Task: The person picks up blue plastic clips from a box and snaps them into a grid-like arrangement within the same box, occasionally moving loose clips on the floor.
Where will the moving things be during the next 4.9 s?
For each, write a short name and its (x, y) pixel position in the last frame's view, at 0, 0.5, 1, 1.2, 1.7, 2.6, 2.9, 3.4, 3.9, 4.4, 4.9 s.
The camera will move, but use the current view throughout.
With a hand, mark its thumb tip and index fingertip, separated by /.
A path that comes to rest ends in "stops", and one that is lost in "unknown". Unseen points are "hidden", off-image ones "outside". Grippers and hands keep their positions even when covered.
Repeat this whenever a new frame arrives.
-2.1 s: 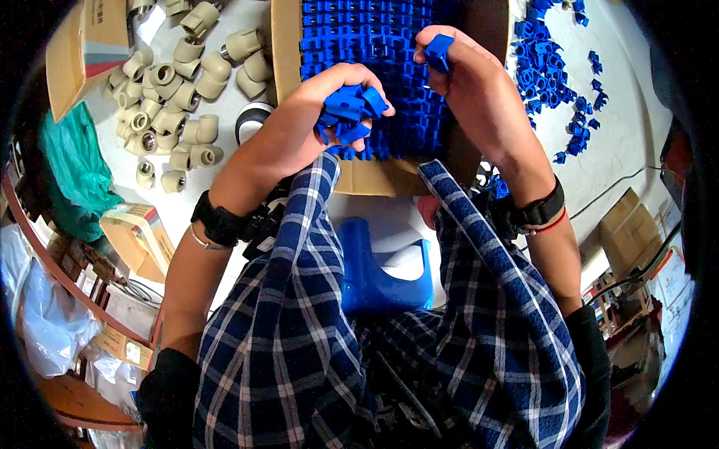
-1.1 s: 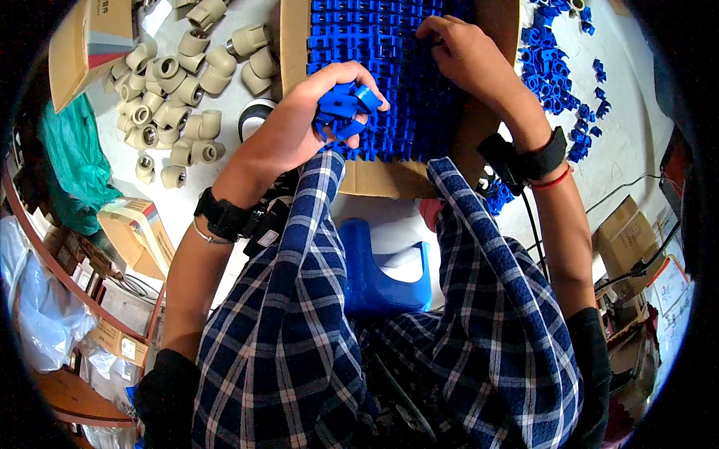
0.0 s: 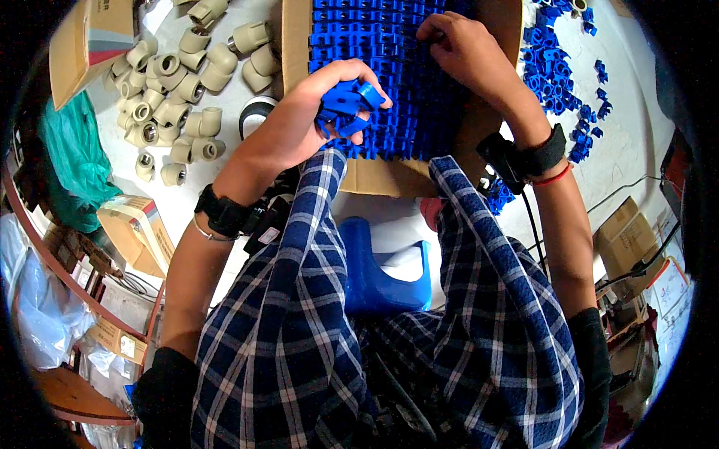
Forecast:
bunch of blue plastic clips: (347, 107) (347, 107) (348, 107) (348, 106) (348, 106) (350, 104) (351, 103) (351, 101) (345, 98) (343, 90) (341, 90)
blue plastic clip: hidden hidden hidden hidden hidden (375, 87) (390, 83) (423, 73) (436, 70) (461, 38) (457, 39)
left hand: (356, 62)/(379, 91) (351, 59)/(376, 89) (356, 62)/(378, 87) (356, 63)/(378, 89) (356, 62)/(375, 87) (350, 93)/(367, 70) (350, 77)/(378, 71) (359, 88)/(379, 68) (343, 47)/(369, 66) (335, 45)/(367, 61) (331, 45)/(364, 60)
right hand: (438, 43)/(422, 29) (433, 37)/(425, 27) (416, 45)/(396, 28) (398, 37)/(388, 27) (374, 40)/(376, 29) (374, 91)/(373, 65) (390, 92)/(392, 68) (429, 64)/(413, 53) (438, 65)/(437, 51) (468, 39)/(465, 26) (460, 39)/(462, 31)

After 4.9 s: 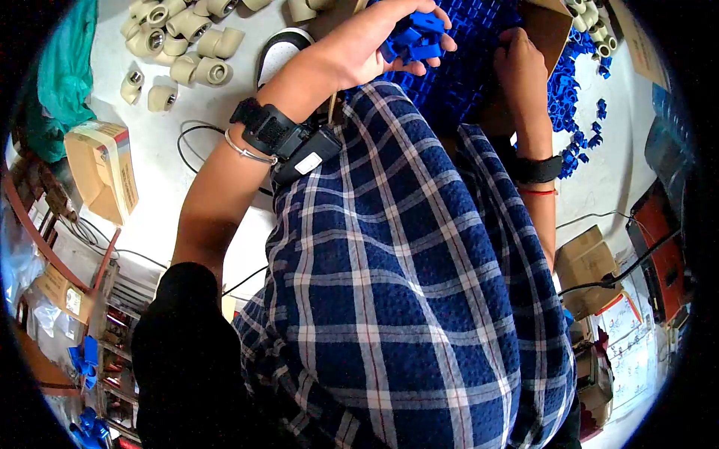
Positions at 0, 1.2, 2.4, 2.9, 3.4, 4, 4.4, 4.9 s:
blue plastic clip: hidden hidden hidden hidden hidden hidden (425, 33) (452, 52)
right hand: (504, 42)/(507, 36) (516, 40)/(511, 25) (498, 39)/(490, 20) (499, 40)/(491, 21) (499, 43)/(491, 24) (503, 30)/(497, 14) (441, 36)/(447, 12) (442, 54)/(458, 37)

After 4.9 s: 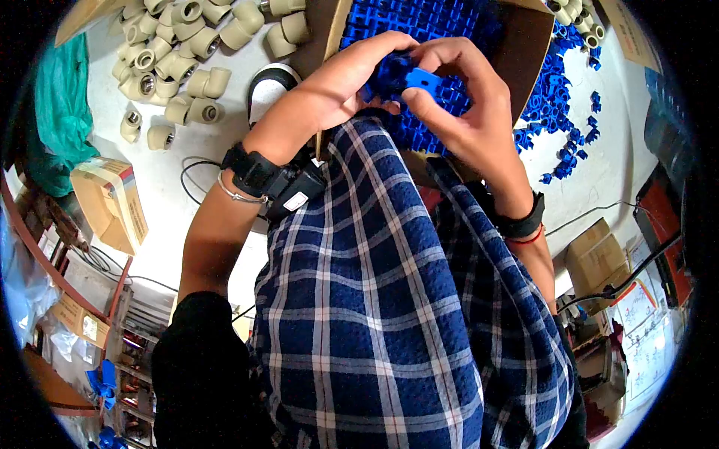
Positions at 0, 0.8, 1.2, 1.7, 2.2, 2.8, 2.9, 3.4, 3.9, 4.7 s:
bunch of blue plastic clips: (386, 76) (390, 80) (389, 79) (395, 89) (303, 47) (275, 95) (270, 108) (305, 152) (323, 218) (374, 172)
blue plastic clip: (422, 82) (497, 47) (486, 59) (440, 117) (479, 45) (394, 205) (351, 232) hidden hidden hidden
left hand: (404, 34)/(419, 44) (411, 38)/(418, 62) (409, 29)/(416, 61) (424, 50)/(414, 73) (300, 5)/(305, 38) (266, 67)/(279, 74) (267, 65)/(278, 98) (327, 123)/(330, 137) (348, 189)/(345, 202) (406, 135)/(385, 166)
right hand: (413, 86)/(428, 64) (486, 41)/(507, 39) (459, 66)/(483, 49) (440, 109)/(447, 86) (474, 41)/(475, 33) (377, 231)/(365, 205) (362, 246)/(357, 227) (402, 221)/(407, 182) (370, 203)/(382, 184) (480, 32)/(459, 13)

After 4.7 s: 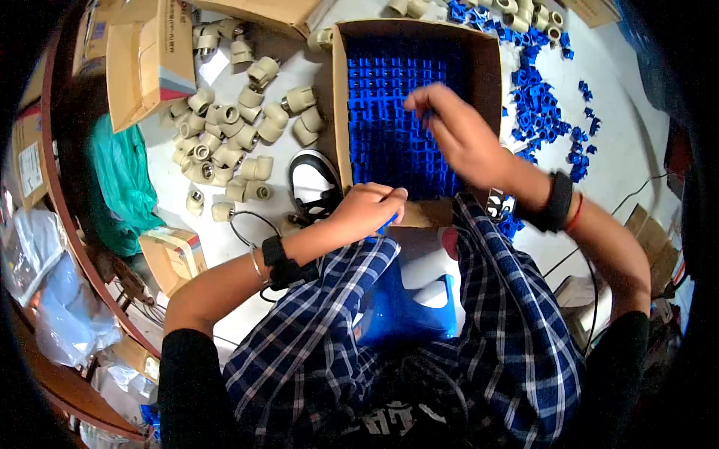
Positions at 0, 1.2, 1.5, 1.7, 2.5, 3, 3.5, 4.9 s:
bunch of blue plastic clips: (388, 221) (352, 181) (351, 181) (351, 177) (346, 181) (349, 179) (343, 169) (337, 164)
blue plastic clip: hidden (401, 59) (373, 58) (376, 56) (358, 89) (360, 91) hidden hidden
blue plastic clip: hidden hidden hidden hidden hidden hidden (348, 159) (377, 85)
left hand: (405, 189)/(396, 215) (367, 138)/(365, 174) (369, 137)/(365, 174) (369, 137)/(364, 172) (368, 139)/(362, 173) (366, 136)/(363, 171) (334, 120)/(355, 138) (337, 117)/(349, 144)
right hand: (427, 98)/(410, 88) (400, 63)/(384, 51) (375, 64)/(379, 57) (376, 67)/(383, 61) (363, 86)/(362, 80) (365, 84)/(358, 76) (353, 169)/(341, 140) (383, 83)/(385, 73)

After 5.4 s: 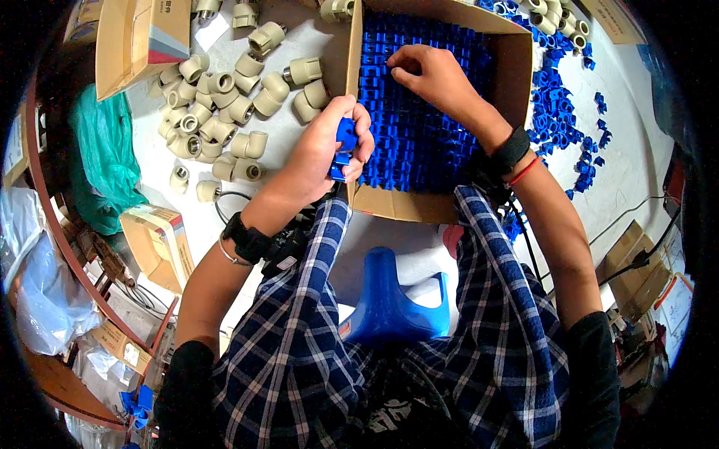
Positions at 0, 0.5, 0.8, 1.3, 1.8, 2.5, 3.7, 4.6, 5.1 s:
bunch of blue plastic clips: (344, 147) (343, 147) (343, 148) (344, 147) (343, 148) (344, 149) (342, 170) stops
blue plastic clip: (346, 132) (347, 133) (346, 134) (347, 132) (347, 133) (347, 132) (417, 54) (406, 70) (404, 69)
left hand: (349, 92)/(359, 126) (350, 92)/(360, 125) (350, 92)/(361, 125) (349, 92)/(361, 125) (349, 92)/(361, 125) (337, 87)/(364, 126) (351, 91)/(376, 125) unknown
right hand: (393, 69)/(394, 60) (394, 67)/(391, 57) (390, 76)/(386, 58) (386, 83)/(386, 60) (395, 83)/(389, 61) (364, 129)/(364, 103) (418, 48)/(425, 46) (412, 66)/(415, 63) (411, 65)/(414, 62)

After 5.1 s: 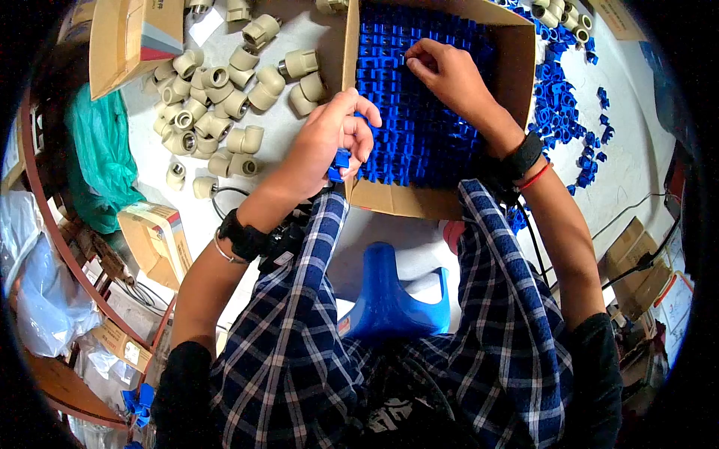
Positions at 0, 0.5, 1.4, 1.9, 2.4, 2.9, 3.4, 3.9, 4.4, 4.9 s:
bunch of blue plastic clips: (338, 165) (338, 164) (341, 149) (353, 144) (358, 153) hidden hidden hidden hidden (366, 149)
blue plastic clip: hidden hidden (342, 143) (356, 126) (365, 122) (379, 109) (435, 59) (426, 62) stops
left hand: (350, 88)/(374, 121) (350, 86)/(374, 118) (331, 77)/(371, 106) (339, 80)/(386, 96) (353, 84)/(391, 114) (379, 108)/(390, 105) (385, 110)/(396, 108) (386, 109)/(398, 113) (385, 108)/(399, 115) (345, 80)/(390, 90)
right hand: (410, 56)/(412, 53) (410, 59)/(414, 55) (388, 101)/(379, 87) (372, 127)/(370, 108) (367, 120)/(371, 123) (388, 109)/(387, 105) (442, 59)/(444, 49) (433, 62)/(436, 54) (429, 62)/(432, 53) (373, 159)/(378, 128)

